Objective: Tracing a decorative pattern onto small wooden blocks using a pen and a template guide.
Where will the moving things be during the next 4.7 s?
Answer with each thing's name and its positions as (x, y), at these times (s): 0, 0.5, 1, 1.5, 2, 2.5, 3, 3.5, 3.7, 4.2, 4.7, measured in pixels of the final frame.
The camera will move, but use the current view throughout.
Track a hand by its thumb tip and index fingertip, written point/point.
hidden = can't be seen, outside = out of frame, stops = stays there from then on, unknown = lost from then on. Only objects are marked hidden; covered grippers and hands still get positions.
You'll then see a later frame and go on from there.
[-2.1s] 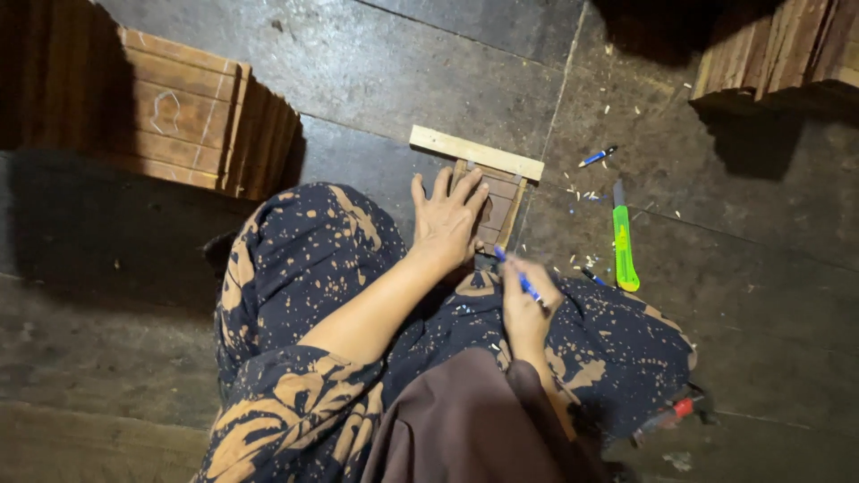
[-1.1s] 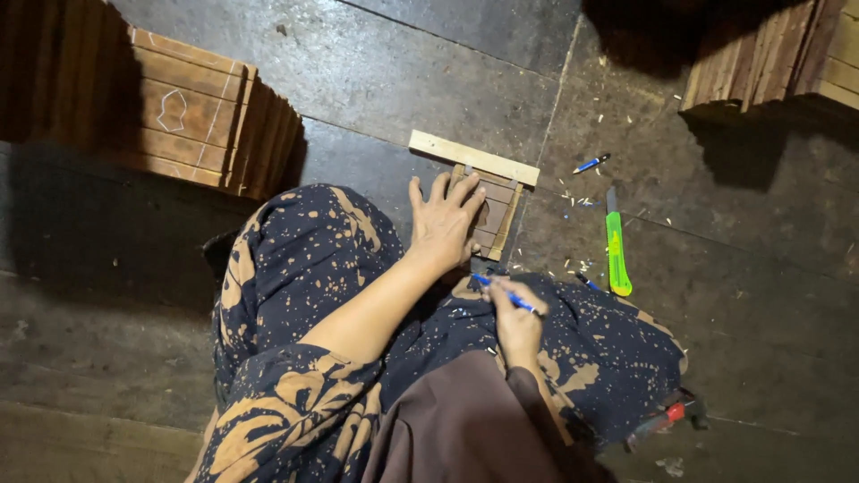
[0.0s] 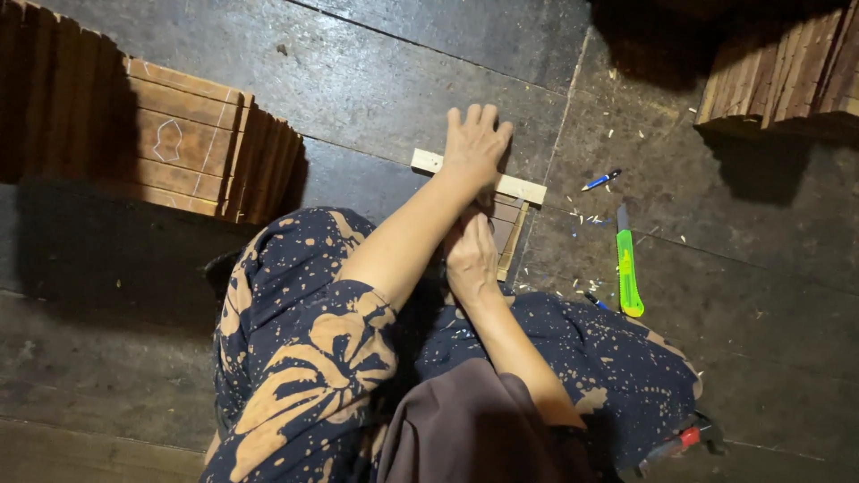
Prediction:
long blue pencil: (449, 308) (434, 305) (439, 316) (446, 327) (550, 243) (515, 215) (521, 201) (542, 183) (546, 182) (539, 226) (531, 274)
left hand: (491, 174)/(502, 138) (490, 172)/(503, 139) (487, 166)/(503, 140) (486, 175)/(502, 142) (462, 256)/(486, 226) (462, 246)/(476, 217) (463, 238)/(477, 217) (466, 236)/(476, 215) (468, 237)/(478, 216) (465, 239)/(476, 217) (459, 240)/(476, 224)
right hand: (461, 230)/(459, 217) (447, 281)/(445, 276) (463, 228)/(459, 225) (439, 309)/(434, 305) (532, 230)/(539, 220) (496, 203)/(503, 193) (499, 195)/(498, 185) (517, 189)/(517, 181) (527, 186)/(525, 178) (515, 202)/(511, 200) (518, 262)/(525, 256)

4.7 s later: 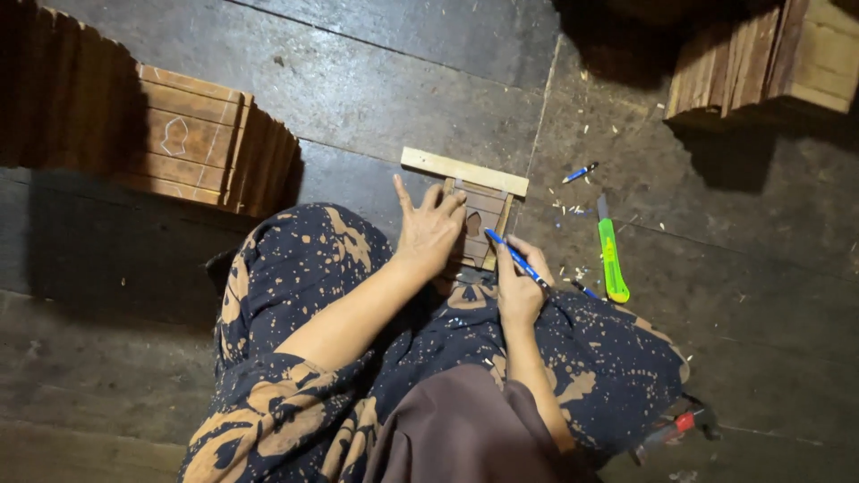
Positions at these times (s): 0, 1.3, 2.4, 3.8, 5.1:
long blue pencil: (517, 258) (485, 259) (496, 256) (476, 254) (475, 236)
left hand: (448, 228)/(464, 213) (452, 246)/(462, 198) (451, 244)/(464, 199) (453, 246)/(463, 201) (444, 224)/(466, 200)
right hand: (504, 246)/(510, 240) (474, 240)/(471, 241) (479, 241)/(480, 243) (472, 243)/(468, 232) (462, 247)/(457, 254)

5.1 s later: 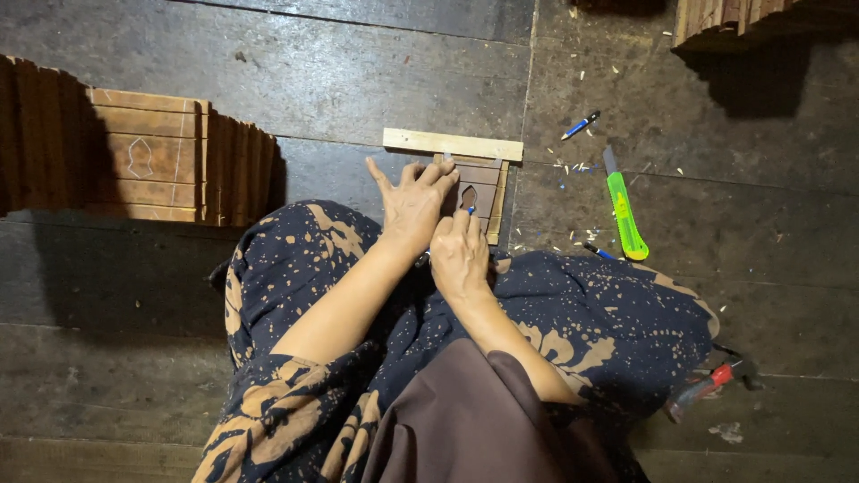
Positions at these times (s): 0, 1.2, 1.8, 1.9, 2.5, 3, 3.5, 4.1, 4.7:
long blue pencil: (466, 215) (490, 167) (494, 187) (523, 199) (490, 225) (497, 225) (497, 232) (470, 284) (473, 289)
left hand: (434, 205)/(455, 177) (445, 228)/(452, 177) stops
right hand: (454, 228)/(450, 236) (470, 187)/(468, 188) (478, 193)/(474, 192) (499, 202)/(493, 192) (473, 205)/(470, 203) (473, 213)/(470, 209) (474, 226)/(471, 225) (456, 260)/(449, 257) (458, 263)/(452, 260)

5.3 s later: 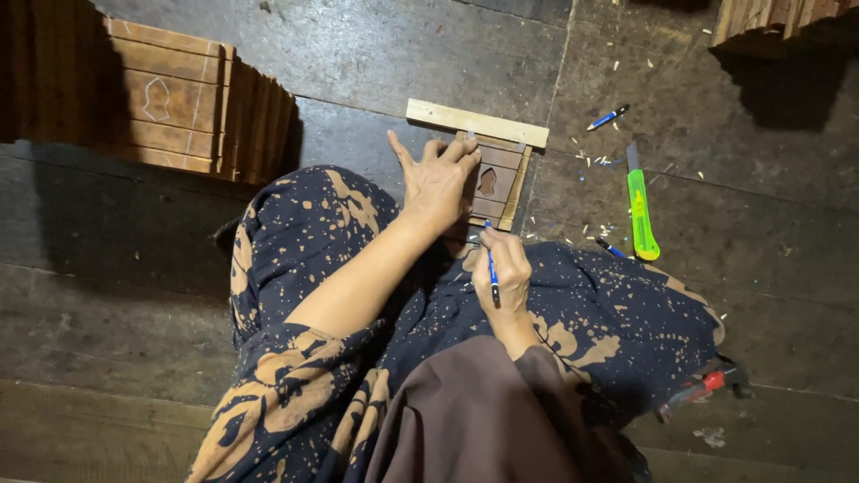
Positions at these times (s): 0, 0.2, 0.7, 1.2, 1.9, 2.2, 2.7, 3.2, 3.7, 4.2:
long blue pencil: (491, 266) (494, 268) (477, 234) (532, 222) (538, 218) (537, 217) (539, 216) (596, 204) outside (757, 174)
dark brown template with cutout: (487, 181) (487, 181) (489, 185) (559, 212) stops
grooved wooden block: (497, 185) (497, 185) (497, 185) (497, 188) (379, 138) (152, 96) (168, 91) (162, 101) stops
left hand: (464, 208)/(477, 153) (465, 209)/(478, 151) (465, 196)/(479, 157) (508, 200)/(491, 143) (411, 191)/(387, 99) (227, 153)/(189, 74) (224, 88)/(197, 29) (322, 131)/(283, 62) (458, 177)/(461, 143) (457, 161)/(455, 133)
right hand: (488, 242)/(482, 237) (490, 242)/(483, 239) (472, 224)/(488, 196) (536, 236)/(545, 239) (538, 229)/(547, 227) (536, 226)/(545, 227) (538, 225)/(544, 225) (580, 200)/(598, 196) outside outside/(813, 107)

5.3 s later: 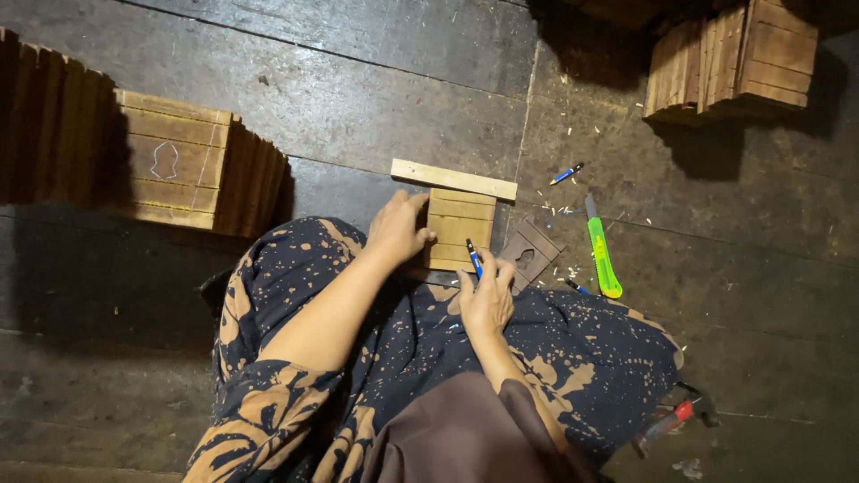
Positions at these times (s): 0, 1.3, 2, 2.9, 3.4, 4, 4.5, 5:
long blue pencil: (475, 260) (502, 242) (484, 253) (539, 265) (547, 261) (513, 231) (494, 305) (512, 229)
dark brown template with cutout: (526, 256) (483, 237) (460, 232) (472, 230) stops
grooved wooden block: (459, 231) (454, 226) (478, 229) stops
left hand: (430, 233)/(427, 197) (420, 189)/(417, 169) (434, 236)/(438, 207) (456, 268)/(465, 213) stops
right hand: (459, 276)/(480, 252) (466, 265)/(508, 229) (461, 272)/(487, 243) (548, 240)/(534, 233) (559, 245)/(538, 242) (501, 220)/(506, 212) (480, 299)/(481, 294) (503, 221)/(505, 213)

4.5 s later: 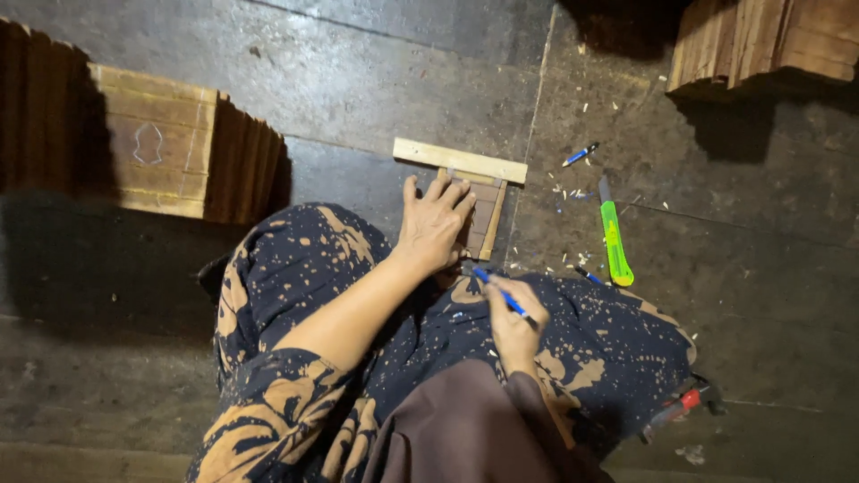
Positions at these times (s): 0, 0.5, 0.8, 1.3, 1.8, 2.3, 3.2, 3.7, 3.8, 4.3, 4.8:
long blue pencil: (503, 295) (524, 216) (502, 294) (459, 290) hidden hidden hidden hidden hidden hidden (475, 288)
left hand: (460, 255)/(472, 197) (464, 256)/(472, 198) (461, 256)/(471, 199) (467, 191)/(467, 190) (475, 147)/(487, 127) (478, 153)/(488, 126) (475, 156)/(487, 128) (470, 154)/(488, 125) (470, 154)/(487, 125) (468, 158)/(488, 125) (465, 192)/(481, 142)
right hand: (488, 289)/(489, 283) (515, 206)/(517, 198) (485, 283)/(484, 280) (446, 267)/(443, 259) (457, 219)/(454, 218) (434, 239)/(431, 245) (449, 214)/(446, 218) (455, 222)/(452, 218) (452, 222)/(449, 220) (454, 214)/(449, 215) (465, 276)/(460, 274)

